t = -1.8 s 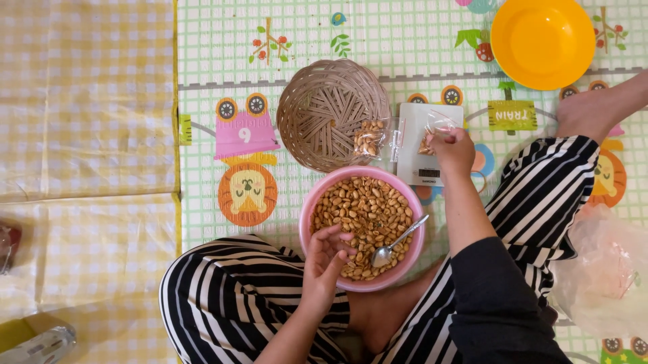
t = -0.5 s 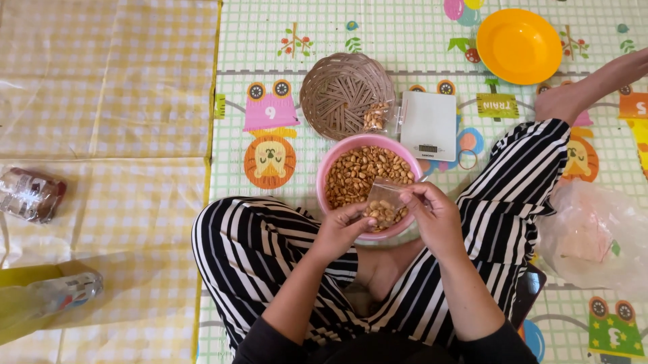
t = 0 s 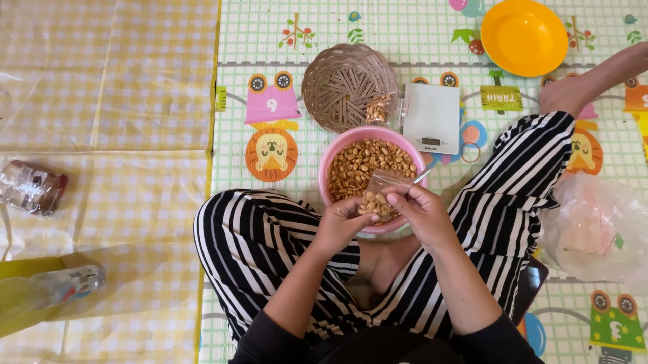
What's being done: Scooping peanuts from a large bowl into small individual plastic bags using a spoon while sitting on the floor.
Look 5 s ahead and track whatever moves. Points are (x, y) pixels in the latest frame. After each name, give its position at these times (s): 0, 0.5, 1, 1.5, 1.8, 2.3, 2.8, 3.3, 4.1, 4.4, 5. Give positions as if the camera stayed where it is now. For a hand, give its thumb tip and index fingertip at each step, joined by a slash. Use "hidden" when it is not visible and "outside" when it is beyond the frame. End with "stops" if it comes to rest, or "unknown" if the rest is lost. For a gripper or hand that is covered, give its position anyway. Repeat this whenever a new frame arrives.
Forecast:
left hand: (376, 219)/(376, 202) (379, 217)/(376, 212) (372, 206)/(378, 197) (368, 203)/(373, 192) (369, 202)/(373, 190) (368, 201)/(372, 189) (366, 199)/(369, 189) (368, 198)/(371, 185) (365, 200)/(369, 193) (370, 205)/(373, 198) (375, 209)/(379, 207)

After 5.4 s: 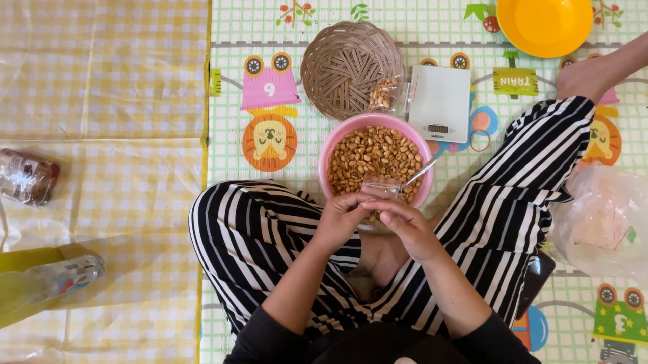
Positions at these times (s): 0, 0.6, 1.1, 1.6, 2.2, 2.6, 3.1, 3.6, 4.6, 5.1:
left hand: (371, 201)/(380, 203) (367, 201)/(374, 200) (368, 203)/(376, 200) (369, 206)/(379, 213) (372, 205)/(377, 198) (371, 202)/(364, 187) (372, 208)/(380, 201) (372, 207)/(373, 198) (376, 212)/(381, 207) (376, 212)/(381, 205)
right hand: (377, 213)/(360, 202) (381, 207)/(378, 197) (383, 210)/(374, 202) (375, 206)/(366, 198) (379, 196)/(369, 187) (387, 187)/(372, 182) (374, 205)/(370, 195) (380, 203)/(391, 189) (378, 193)/(366, 192) (384, 190)/(382, 185)

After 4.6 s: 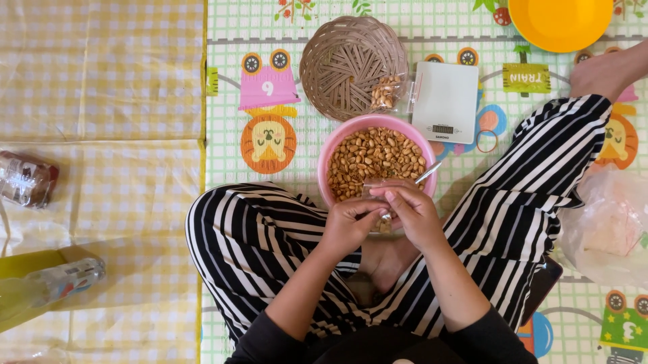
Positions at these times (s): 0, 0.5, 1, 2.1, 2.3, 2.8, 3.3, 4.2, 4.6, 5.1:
left hand: (382, 212)/(388, 207) (382, 211)/(388, 204) (382, 211)/(388, 204) (389, 218)/(393, 211) (389, 219)/(393, 213) (389, 223)/(393, 216) (389, 223)/(395, 218) (390, 224)/(395, 220) (376, 209)/(361, 198) (366, 200)/(369, 199)
right hand: (385, 193)/(373, 191) (391, 189)/(390, 184) (388, 189)/(389, 186) (384, 191)/(384, 183) (386, 191)/(385, 186) (381, 196)/(380, 187) (380, 198)/(380, 190) (377, 199)/(378, 191) (383, 199)/(384, 194) (385, 201)/(387, 201)

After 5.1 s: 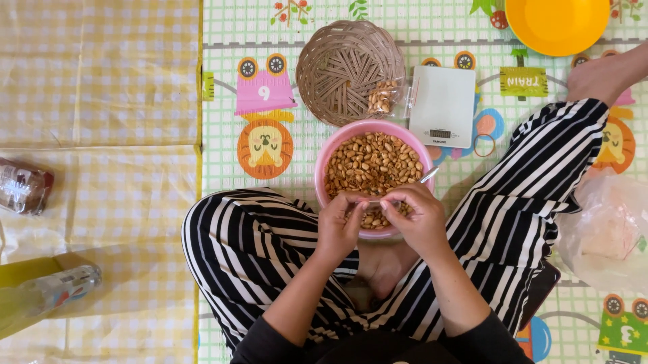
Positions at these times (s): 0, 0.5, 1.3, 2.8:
small clear plastic bag of peanuts: (376, 213) (369, 209) (406, 166) (373, 102)
left hand: (364, 202)/(368, 200) (376, 212)/(370, 178) (345, 146)/(342, 134) (327, 115)/(306, 97)
right hand: (383, 202)/(385, 202) (387, 201)/(386, 201) (418, 162)/(418, 158) (380, 111)/(379, 106)

